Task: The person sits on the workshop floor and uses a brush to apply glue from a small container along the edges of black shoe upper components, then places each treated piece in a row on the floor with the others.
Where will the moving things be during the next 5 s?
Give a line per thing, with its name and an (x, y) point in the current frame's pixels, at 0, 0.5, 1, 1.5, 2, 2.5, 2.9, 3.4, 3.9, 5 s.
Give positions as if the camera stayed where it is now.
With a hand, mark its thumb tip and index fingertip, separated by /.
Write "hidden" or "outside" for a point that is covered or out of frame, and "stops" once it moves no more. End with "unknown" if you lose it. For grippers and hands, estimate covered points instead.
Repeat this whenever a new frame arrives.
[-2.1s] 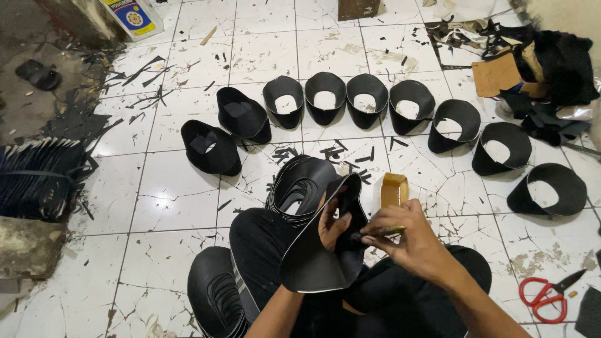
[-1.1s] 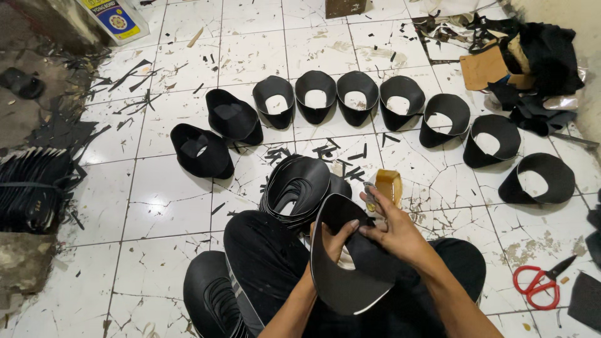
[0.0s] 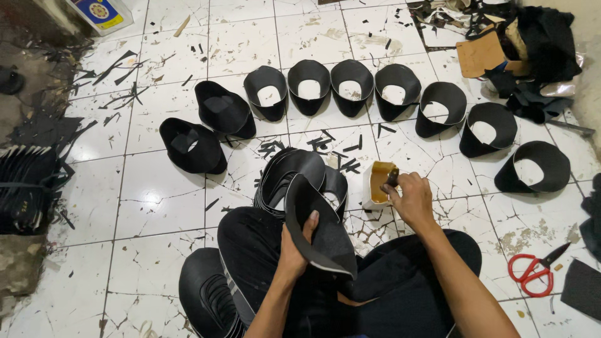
glue brush with yellow-tipped handle: (392, 178) (402, 209) (399, 212) (395, 220) (406, 207) (385, 185) (403, 196) (396, 220) (383, 207) (412, 200)
black shoe upper: (317, 228) (301, 207) (320, 222) (339, 259) (316, 259) (279, 263) (321, 264) (327, 259) (324, 254) (314, 232)
left hand: (317, 212)/(318, 226) (339, 221)/(346, 222) (338, 223)/(343, 215) (324, 216)/(333, 205) (315, 201)/(317, 205) (310, 221)/(310, 222) (314, 217)/(318, 209) (297, 215)/(313, 204) (305, 207)/(312, 195) (336, 224)/(340, 223)
right hand: (383, 189)/(391, 186) (379, 215)/(380, 204) (379, 218)/(379, 208) (374, 228)/(376, 220) (389, 216)/(387, 212) (380, 192)/(385, 189) (385, 205)/(384, 197) (376, 223)/(374, 215) (375, 221)/(368, 221) (389, 206)/(385, 195)

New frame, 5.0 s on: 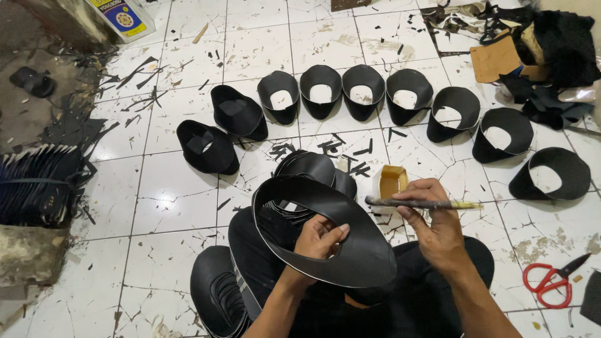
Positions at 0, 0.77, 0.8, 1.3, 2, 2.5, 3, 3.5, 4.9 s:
glue brush with yellow-tipped handle: (423, 204) (408, 221) (408, 223) (413, 178) (421, 186) (401, 204) (424, 207) (406, 219) (394, 243)
black shoe upper: (324, 233) (307, 224) (306, 222) (300, 263) (301, 249) (299, 256) (317, 256) (335, 260) (328, 228)
left hand: (346, 226)/(350, 225) (330, 218)/(335, 210) (329, 217)/(334, 209) (341, 244)/(338, 235) (343, 230)/(347, 243) (339, 231)/(344, 238) (341, 232)/(344, 243) (347, 230)/(348, 236) (330, 203)/(328, 199)
right hand: (399, 209)/(396, 198) (391, 227)/(387, 218) (392, 229)/(389, 220) (401, 186)/(401, 179) (407, 194)/(401, 189) (384, 214)/(380, 206) (404, 214)/(397, 207) (383, 220)/(384, 209) (378, 252)/(374, 249)

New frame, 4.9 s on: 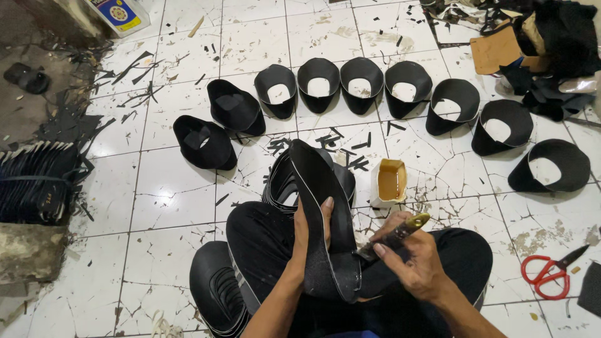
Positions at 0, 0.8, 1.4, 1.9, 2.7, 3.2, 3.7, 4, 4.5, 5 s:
glue brush with yellow-tipped handle: (393, 238) (432, 225) (439, 235) (436, 231) (433, 226) (438, 235) (457, 209) (485, 214) (436, 211) (412, 212)
black shoe upper: (326, 223) (298, 180) (276, 89) (276, 69) (275, 83) stops
black shoe upper: (287, 180) (287, 180) (287, 180) (287, 180) (287, 180) (310, 174) (463, 252) (442, 231) (336, 281) (314, 287)
left hand: (328, 199)/(326, 194) (273, 161)/(277, 142) (285, 78)/(283, 59) (292, 61)/(292, 40) (325, 171)/(318, 161) (321, 174)/(315, 175) (346, 199)/(356, 200) (375, 239)/(374, 231) (366, 221)/(369, 211) (385, 235)/(362, 211)
right hand: (377, 247)/(373, 244) (416, 230)/(410, 224) (417, 232)/(416, 228) unknown

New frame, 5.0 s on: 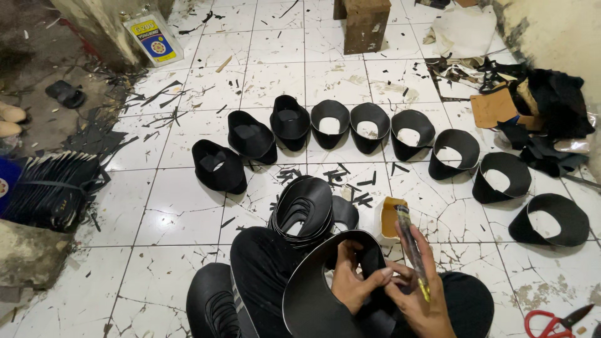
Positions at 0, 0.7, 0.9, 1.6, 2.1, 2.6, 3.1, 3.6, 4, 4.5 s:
glue brush with yellow-tipped handle: (413, 252) (388, 273) (381, 278) (388, 260) (381, 264) (447, 228) (383, 252) (399, 245) (399, 223) (393, 224)
black shoe upper: (336, 286) (327, 231) (332, 246) (340, 253) (334, 256) (316, 251) (316, 250) (311, 235) (367, 272) (380, 293)
left hand: (386, 272)/(365, 247) (353, 250)/(350, 221) (357, 256)/(357, 224) (350, 259)/(341, 217) (348, 255)/(330, 214) (349, 239)/(318, 205) (342, 242)/(346, 219) (337, 236)/(341, 212) (357, 239)/(336, 222) (361, 252)/(363, 235)
right hand: (381, 276)/(413, 227) (390, 281)/(376, 260) (379, 267)/(367, 248) (372, 266)/(368, 249) (380, 271)/(371, 254) (423, 232)/(422, 220) (365, 257)/(364, 243) (390, 253)/(386, 246) (379, 261)/(394, 208) (388, 243)/(390, 218)

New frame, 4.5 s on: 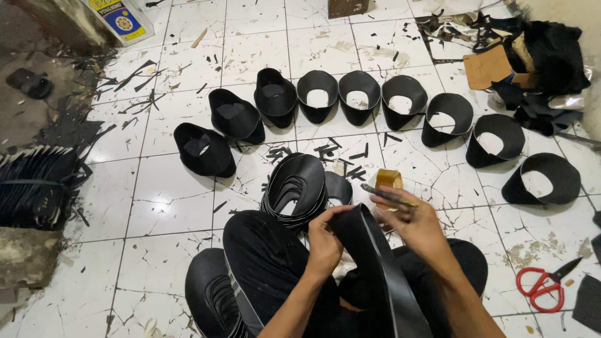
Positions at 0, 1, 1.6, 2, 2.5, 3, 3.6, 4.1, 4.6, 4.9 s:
glue brush with yellow-tipped handle: (387, 196) (387, 195) (421, 210) (403, 216) (400, 212) (400, 220) (422, 197) (393, 191) (408, 220) (410, 222)
black shoe upper: (376, 268) (306, 233) (314, 203) (327, 216) (349, 265) (344, 260) (349, 257) (316, 272) (328, 265) (331, 265)
left hand: (355, 227)/(357, 210) (331, 221)/(334, 226) (343, 221)/(348, 231) (345, 225)/(344, 236) (334, 219)/(342, 214) (325, 217)/(332, 203) (320, 215)/(318, 196) (322, 238)/(322, 220) (330, 215)/(333, 203) (335, 224)/(338, 212)
right hand: (383, 216)/(383, 190) (383, 200)/(390, 198) (398, 213)/(397, 205) (385, 221)/(385, 211) (383, 221)/(378, 216) (381, 228)/(378, 221) (403, 208)/(399, 206) (386, 198)/(393, 197) (382, 221)/(383, 210) (382, 223)/(383, 214)

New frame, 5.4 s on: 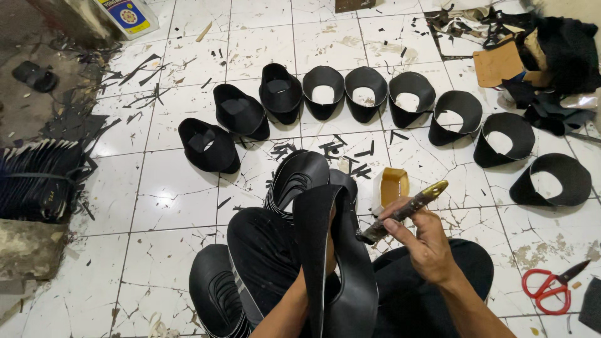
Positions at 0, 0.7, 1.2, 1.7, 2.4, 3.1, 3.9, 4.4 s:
glue brush with yellow-tipped handle: (402, 213) (414, 216) (405, 206) (403, 217) (383, 212) (400, 189) (409, 193) (402, 208)
black shoe upper: (335, 260) (340, 235) (340, 240) (317, 229) (324, 231) (297, 259) (308, 258) (301, 256)
left hand: (345, 219)/(344, 206) (349, 221)/(349, 212) (353, 227)/(357, 222) (334, 216)/(339, 206) (339, 221)/(344, 214) (332, 233)/(333, 241) (341, 232)/(343, 249) (328, 223)/(336, 232)
right hand: (388, 224)/(381, 221) (386, 229)/(398, 198) (382, 212)/(385, 201) (384, 221)/(384, 211) (375, 217)/(370, 206) (393, 192)/(397, 186) (391, 205)/(388, 196) (387, 219)/(383, 211)

